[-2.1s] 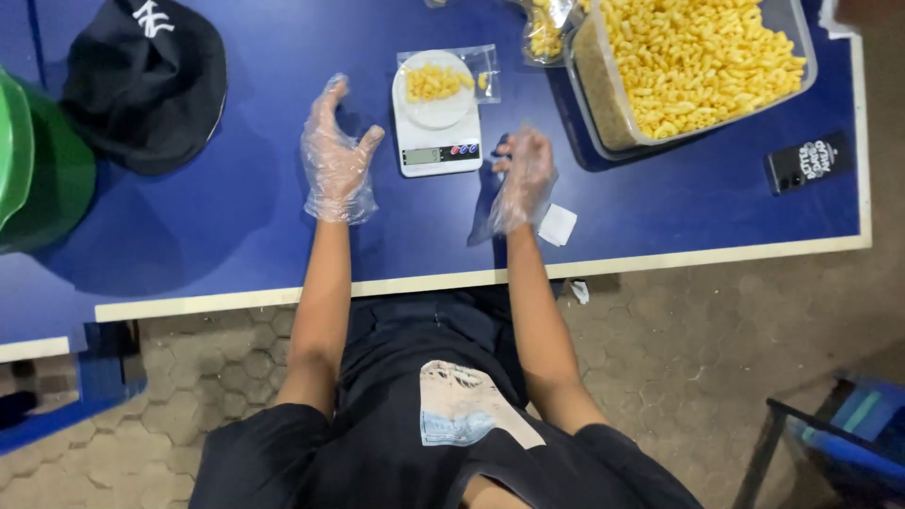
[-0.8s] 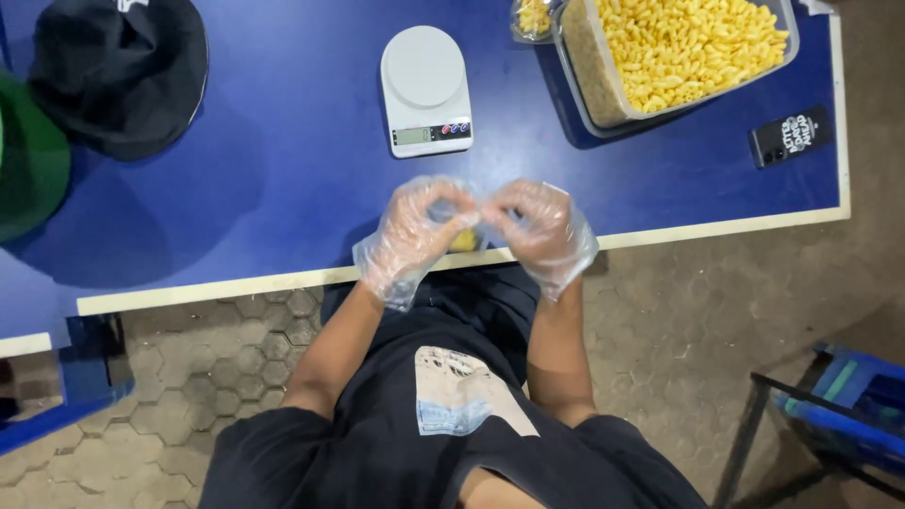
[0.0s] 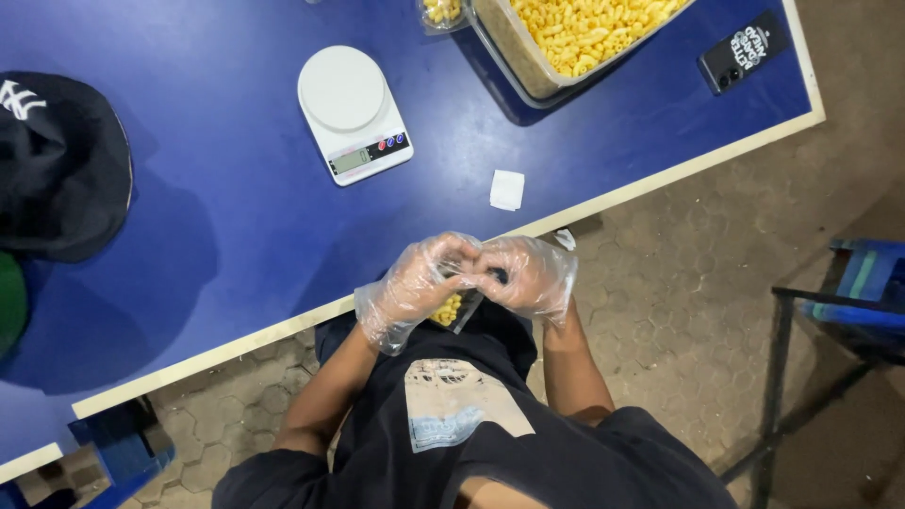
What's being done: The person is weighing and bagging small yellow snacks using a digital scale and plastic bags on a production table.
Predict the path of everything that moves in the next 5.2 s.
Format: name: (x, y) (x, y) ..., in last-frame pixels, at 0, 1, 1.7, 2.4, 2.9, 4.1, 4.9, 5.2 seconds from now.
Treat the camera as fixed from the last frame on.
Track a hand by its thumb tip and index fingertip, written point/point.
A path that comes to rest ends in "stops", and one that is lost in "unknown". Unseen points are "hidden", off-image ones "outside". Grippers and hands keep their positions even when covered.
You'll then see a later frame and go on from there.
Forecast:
small clear bag of yellow snacks: (450, 304) outside hidden hidden hidden hidden hidden hidden
clear plastic zip bag: hidden hidden hidden hidden outside outside (428, 198) (413, 244)
left hand: (482, 279)/(479, 248) outside (212, 216)/(190, 194) outside outside outside (367, 243)/(334, 187) (407, 272)/(379, 169)
right hand: (467, 275)/(479, 280) (504, 181)/(501, 184) (504, 181)/(497, 188) (492, 184)/(483, 188) (494, 190)/(481, 192) (495, 190)/(483, 184) (485, 215)/(477, 224) (431, 259)/(438, 270)

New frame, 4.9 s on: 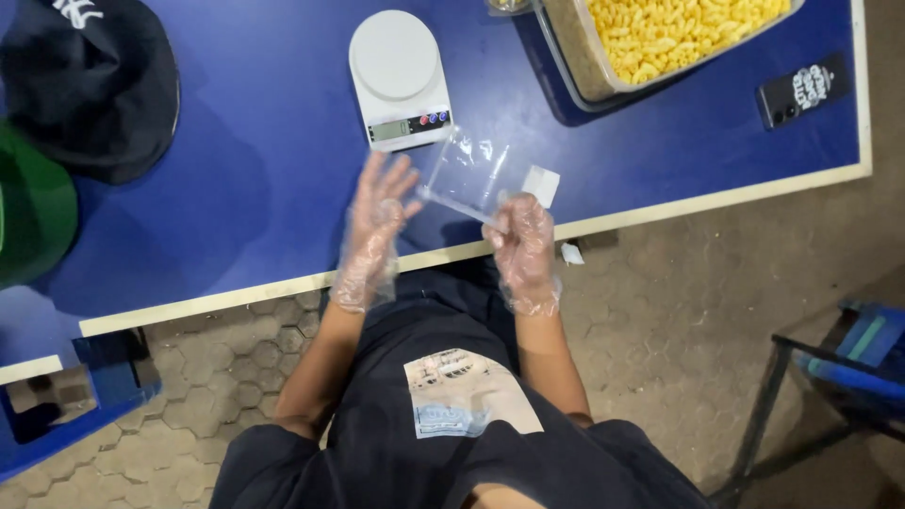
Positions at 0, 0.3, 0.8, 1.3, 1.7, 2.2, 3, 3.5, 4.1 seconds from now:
clear plastic zip bag: (468, 175) (446, 217) (452, 236) (457, 247) (478, 232) (487, 225) stops
handful of yellow snacks: hidden hidden hidden hidden hidden hidden hidden outside (635, 41)
left hand: (403, 207)/(378, 147) (444, 240)/(431, 134) (484, 251)/(492, 217) (448, 275)/(492, 212) (460, 247)/(482, 218) (511, 236)/(497, 208) (506, 236)/(498, 203) stops
right hand: (521, 201)/(512, 209) (458, 237)/(462, 249) (486, 246)/(484, 238) (477, 276)/(443, 260) (511, 231)/(490, 218) (609, 3)/outside outside/(607, 30) outside (671, 10)/outside

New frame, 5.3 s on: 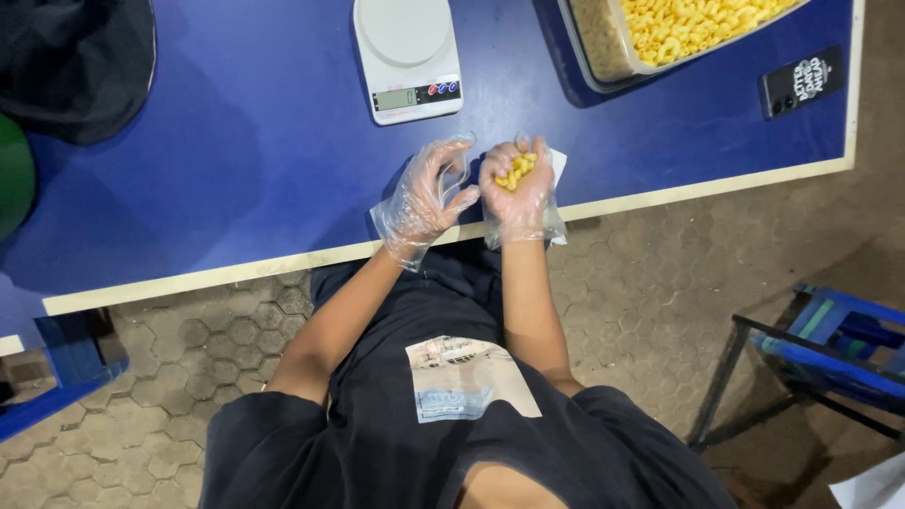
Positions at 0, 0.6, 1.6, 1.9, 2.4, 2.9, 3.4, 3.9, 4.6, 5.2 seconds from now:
handful of yellow snacks: (515, 171) (506, 194) (514, 188) (506, 197) (519, 195) (517, 183) (499, 179) (488, 194) (511, 180) (497, 193)
left hand: (484, 186)/(471, 147) (492, 187)/(471, 157) (487, 186)/(468, 158) (488, 190)/(471, 168) (488, 191)/(470, 165) stops
right hand: (540, 136)/(528, 153) (514, 155)/(498, 160) (516, 159)/(505, 143) (487, 184)/(471, 159) (515, 157)/(500, 151) (517, 159)/(502, 139) (469, 171)/(467, 161) (477, 165)/(468, 178) (517, 160)/(499, 136) (477, 173)/(464, 166)

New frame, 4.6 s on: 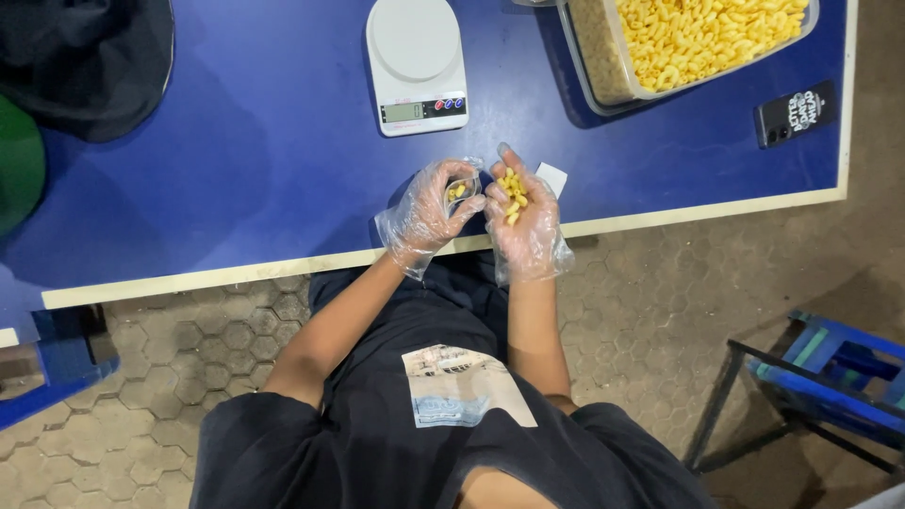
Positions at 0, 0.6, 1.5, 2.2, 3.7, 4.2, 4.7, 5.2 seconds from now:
handful of yellow snacks: (513, 195) (499, 207) (520, 207) (507, 212) (510, 206) (514, 201) (501, 210) (510, 207)
left hand: (488, 198)/(473, 171) (482, 203)/(471, 175) (496, 217)/(471, 199) (491, 213)/(467, 194) stops
right hand: (520, 175)/(503, 152) (480, 186)/(468, 179) (521, 186)/(510, 161) (495, 185)/(489, 179) (519, 170)/(503, 176) (521, 178)/(509, 155) (496, 185)/(489, 164) (509, 178)/(507, 162)

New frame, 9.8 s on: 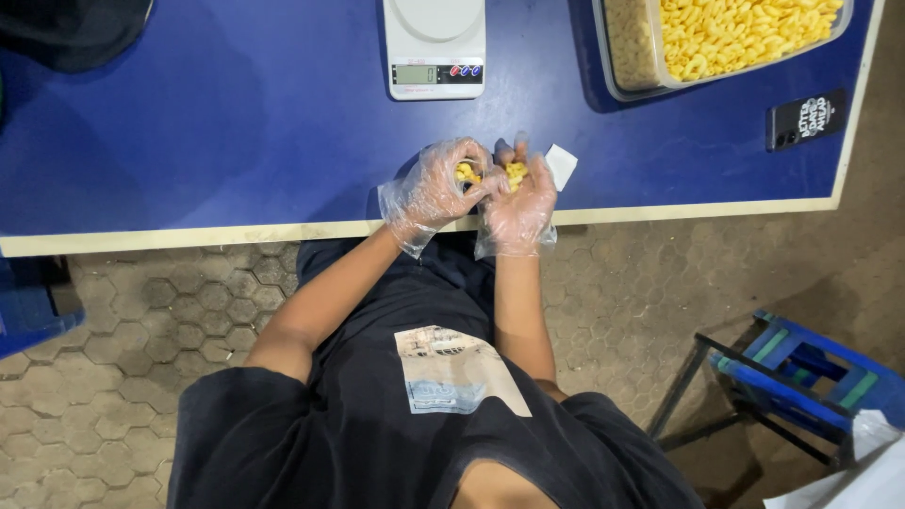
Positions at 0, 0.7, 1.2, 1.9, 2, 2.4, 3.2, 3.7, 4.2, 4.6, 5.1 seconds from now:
handful of yellow snacks: (515, 174) (512, 176) (514, 190) (521, 174) (523, 174) (503, 183) (514, 171) (500, 167) (510, 191) (526, 176) (473, 175)
right hand: (537, 152)/(522, 144) (519, 157)/(515, 133) (522, 153)/(511, 143) (526, 155)/(523, 126) (529, 154)/(527, 125) (511, 166)/(505, 144) (530, 164)/(522, 135) (507, 158)/(502, 134) (533, 153)/(517, 157) (533, 160)/(529, 132) (514, 158)/(503, 145)

